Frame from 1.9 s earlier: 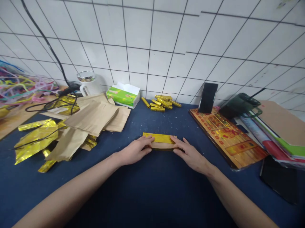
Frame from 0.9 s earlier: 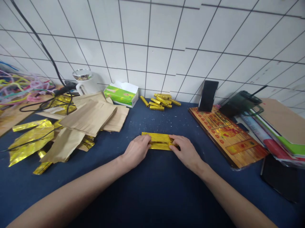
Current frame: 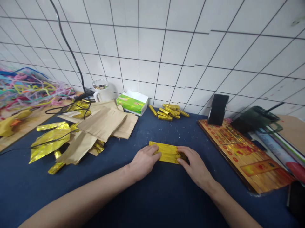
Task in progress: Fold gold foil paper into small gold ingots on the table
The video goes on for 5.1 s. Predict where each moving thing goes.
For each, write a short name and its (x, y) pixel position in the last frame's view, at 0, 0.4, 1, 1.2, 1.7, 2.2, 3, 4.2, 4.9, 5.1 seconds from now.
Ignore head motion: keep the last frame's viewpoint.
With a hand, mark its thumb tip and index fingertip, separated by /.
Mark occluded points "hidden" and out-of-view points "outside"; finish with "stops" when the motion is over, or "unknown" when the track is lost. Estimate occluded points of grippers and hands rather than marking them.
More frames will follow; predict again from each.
gold foil paper sheet: (166, 153) (166, 153) (166, 152) (166, 152) (167, 153) (168, 157) (165, 161) (167, 168) stops
left hand: (156, 157)/(161, 156) (155, 158)/(161, 157) (151, 159)/(161, 155) (151, 158)/(161, 155) (152, 158)/(161, 155) (151, 155)/(161, 155) (169, 202)/(170, 165) (168, 224)/(176, 179) outside/(175, 182) outside/(172, 184)
right hand: (181, 158)/(177, 152) (181, 158)/(176, 151) (181, 158)/(175, 152) (182, 158)/(174, 151) (164, 182)/(166, 155) (165, 202)/(170, 167) (161, 219)/(164, 180) (162, 173)/(156, 151) (161, 172)/(155, 151) (158, 169)/(156, 149)

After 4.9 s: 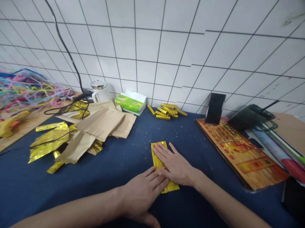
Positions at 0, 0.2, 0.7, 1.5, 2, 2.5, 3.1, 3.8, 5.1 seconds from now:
left hand: outside/(172, 179) outside/(169, 182) outside/(166, 182) outside/(167, 182) outside/(172, 185) (169, 219)/(170, 169) (162, 218)/(169, 173) outside/(171, 174) (155, 204)/(159, 178)
right hand: (158, 170)/(153, 150) (155, 168)/(154, 148) (160, 139)/(162, 138) (159, 144)/(162, 146) (159, 143)/(161, 146) (162, 144)/(162, 146) (162, 144)/(162, 146) (160, 163)/(153, 153) (159, 186)/(155, 149)

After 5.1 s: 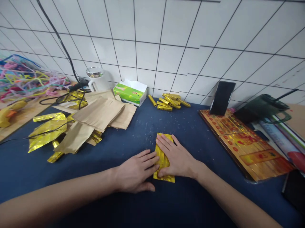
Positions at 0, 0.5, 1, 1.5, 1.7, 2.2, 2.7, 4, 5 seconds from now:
left hand: (155, 194)/(160, 170) (160, 199)/(162, 175) (165, 197)/(169, 167) (164, 194)/(167, 166) (164, 196)/(168, 166) (164, 202)/(169, 165) (162, 227)/(169, 178) (154, 218)/(167, 175) outside/(173, 178)
right hand: (159, 177)/(156, 141) (158, 172)/(155, 141) (160, 173)/(157, 139) (159, 175)/(156, 141) (161, 175)/(155, 142) (159, 167)/(153, 143) (160, 156)/(155, 136) (160, 158)/(155, 137) (157, 166)/(153, 144)

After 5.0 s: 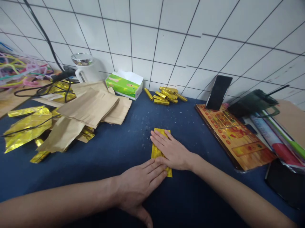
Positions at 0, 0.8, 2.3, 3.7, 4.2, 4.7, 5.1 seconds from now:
gold foil paper sheet: (162, 152) (162, 152) (162, 150) (162, 143) stops
left hand: outside/(169, 172) (155, 176)/(160, 159) (155, 176)/(165, 165) (154, 152)/(156, 151) (153, 154)/(153, 150) (152, 155)/(164, 146) (154, 156)/(161, 148)
right hand: (154, 160)/(149, 139) (156, 173)/(150, 137) (175, 171)/(163, 166) (170, 154)/(169, 155) stops

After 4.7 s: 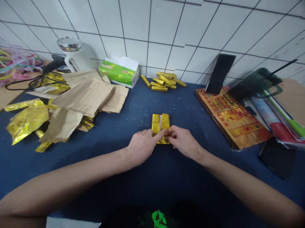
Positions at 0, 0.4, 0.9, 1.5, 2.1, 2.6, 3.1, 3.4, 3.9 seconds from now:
gold foil paper sheet: (161, 129) (161, 129) (161, 129) (161, 130) (160, 129) (159, 131) (159, 130) (165, 135) (164, 135)
left hand: (152, 140)/(163, 131) (153, 141)/(161, 134) (154, 139)/(161, 133) (155, 139)/(159, 137) (160, 164)/(159, 143) (160, 162)/(158, 142) (160, 163)/(159, 144) (151, 150)/(154, 141) (155, 147)/(152, 137)
right hand: (168, 138)/(168, 138) (169, 138)/(169, 138) (169, 138)/(169, 134) (168, 141)/(167, 141) (168, 140)/(167, 140) (166, 156)/(159, 148) (166, 162)/(160, 146) (147, 185)/(151, 154) (149, 192)/(148, 158)

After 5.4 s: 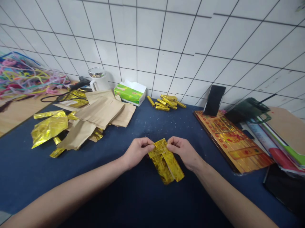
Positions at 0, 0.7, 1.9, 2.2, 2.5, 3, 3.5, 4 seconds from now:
left hand: (156, 146)/(155, 150) (158, 143)/(154, 148) (155, 142)/(156, 140) (154, 147)/(158, 143) (156, 148)/(157, 146) (159, 168)/(162, 149) (159, 171)/(162, 150) (155, 173)/(158, 148)
right hand: (166, 145)/(169, 148) (168, 144)/(167, 148) (169, 145)/(168, 144) (169, 147)/(166, 144) (169, 149)/(167, 144) (168, 155)/(169, 144) (166, 152)/(162, 144) (168, 162)/(164, 149)

